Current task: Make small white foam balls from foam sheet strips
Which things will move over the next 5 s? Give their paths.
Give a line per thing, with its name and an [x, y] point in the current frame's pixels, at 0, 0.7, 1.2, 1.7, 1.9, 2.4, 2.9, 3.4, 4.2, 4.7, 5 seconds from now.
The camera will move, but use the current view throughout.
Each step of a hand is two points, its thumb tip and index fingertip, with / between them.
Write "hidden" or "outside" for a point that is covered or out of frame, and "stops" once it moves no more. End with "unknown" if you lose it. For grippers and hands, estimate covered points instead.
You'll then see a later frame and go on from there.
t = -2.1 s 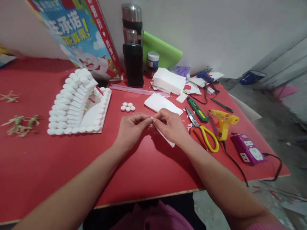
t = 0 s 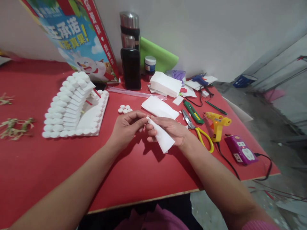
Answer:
white foam sheet strip: [162, 135] [157, 132] [156, 134] [158, 134] [161, 133] [159, 130] [158, 131] [159, 133] [152, 132] stops
left hand: [150, 119]/[147, 119] [147, 117]/[145, 119] [147, 118]/[147, 121] [147, 121]/[154, 118] [150, 120]/[153, 121] [150, 120]/[151, 122] [147, 119]/[145, 120] [148, 121]/[146, 120] [148, 120]/[143, 120] [152, 126]/[146, 121] [152, 121]/[150, 121]
right hand: [148, 116]/[148, 121] [145, 119]/[149, 120] [147, 121]/[149, 126] [148, 118]/[151, 123] [150, 119]/[152, 123] [150, 120]/[152, 123] [151, 115]/[151, 121] [150, 117]/[148, 121] [150, 123]/[151, 132] [151, 126]/[151, 133] [150, 121]/[152, 130]

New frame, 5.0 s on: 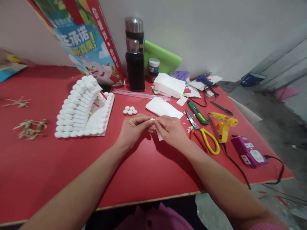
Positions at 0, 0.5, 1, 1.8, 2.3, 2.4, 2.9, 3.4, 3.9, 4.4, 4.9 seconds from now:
white foam sheet strip: [158, 133] [162, 129] [162, 129] [153, 124] [160, 128] [158, 124] [157, 121] [157, 123] [161, 132] [155, 124] [156, 122]
right hand: [155, 121]/[156, 130] [159, 113]/[149, 124] [152, 122]/[150, 122] [154, 125]/[153, 127] [153, 119]/[155, 123] [155, 119]/[156, 116] [155, 123]/[150, 119] [162, 119]/[155, 115] [151, 121]/[149, 127] [151, 124]/[148, 124] [153, 123]/[157, 127]

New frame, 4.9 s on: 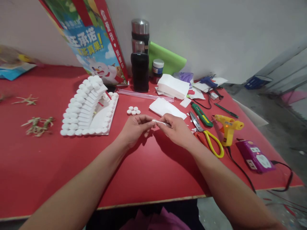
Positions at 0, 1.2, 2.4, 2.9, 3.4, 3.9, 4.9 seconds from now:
white foam sheet strip: [160, 123] [159, 124] [162, 125] [161, 123] [159, 126] [159, 122] [165, 128]
left hand: [159, 123]/[156, 125] [161, 125]/[160, 124] [160, 123]/[159, 123] [160, 123]/[156, 122] [161, 130]/[157, 125] [159, 123]/[159, 124] [158, 123]/[159, 122]
right hand: [157, 124]/[160, 128] [158, 123]/[159, 128] [157, 125]/[153, 123] [159, 124]/[160, 128] [158, 127]/[157, 133] [156, 123]/[159, 127] [161, 116]/[155, 123]

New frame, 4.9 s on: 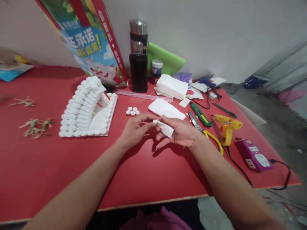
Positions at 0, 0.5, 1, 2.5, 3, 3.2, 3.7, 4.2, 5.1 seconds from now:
white foam sheet strip: [165, 128] [156, 121] [155, 122] [155, 120] [154, 122] [154, 124] [161, 125] [155, 122] [153, 124]
left hand: [158, 123]/[158, 122] [158, 122]/[157, 122] [159, 125]/[153, 124] [157, 121]/[157, 120] [160, 124]/[154, 124] [161, 126]/[157, 122] [156, 124]/[158, 120] [158, 124]/[157, 122] [160, 128]/[152, 124]
right hand: [160, 116]/[154, 123] [156, 123]/[154, 125] [158, 124]/[156, 129] [156, 120]/[159, 130] [159, 125]/[156, 128] [158, 125]/[157, 131] [159, 120]/[154, 124] [155, 124]/[155, 130] [157, 125]/[154, 130]

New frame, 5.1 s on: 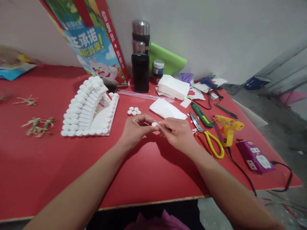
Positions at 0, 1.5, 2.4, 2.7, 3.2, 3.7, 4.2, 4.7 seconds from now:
white foam sheet strip: [154, 125] [157, 122] [157, 121] [157, 120] [157, 122] [156, 123] [158, 120] [158, 120]
left hand: [162, 128]/[154, 125] [161, 123]/[158, 123] [159, 122]/[157, 121] [160, 121]/[155, 121] [162, 126]/[154, 123] [162, 127]/[157, 123] [160, 122]/[160, 121] [160, 121]/[159, 122]
right hand: [158, 125]/[155, 130] [160, 124]/[158, 126] [158, 125]/[156, 124] [163, 115]/[160, 118] [158, 123]/[159, 125] [155, 124]/[157, 126] [156, 122]/[160, 122] [156, 121]/[161, 124]

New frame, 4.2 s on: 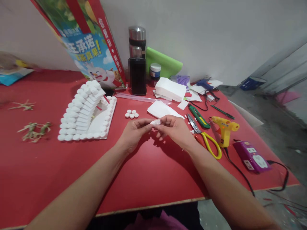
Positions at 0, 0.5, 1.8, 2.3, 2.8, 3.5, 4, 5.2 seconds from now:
white foam sheet strip: [155, 123] [155, 123] [156, 123] [155, 126] [153, 124] [152, 120] [145, 112] [145, 115]
yellow hot glue gun: [225, 128] [225, 128] [225, 128] [225, 128] [225, 128] [251, 124] [175, 118] [177, 121]
left hand: [157, 124]/[157, 124] [157, 124]/[156, 125] [157, 126]/[156, 128] [158, 127]/[156, 128] [155, 124]/[156, 127] [152, 121]/[151, 122] [145, 116]/[144, 113] [148, 117]/[147, 114]
right hand: [152, 125]/[157, 125] [154, 124]/[158, 127] [157, 125]/[159, 119] [155, 125]/[159, 126] [205, 139]/[218, 153] [228, 124]/[226, 129] [170, 122]/[169, 130] [169, 125]/[176, 139]

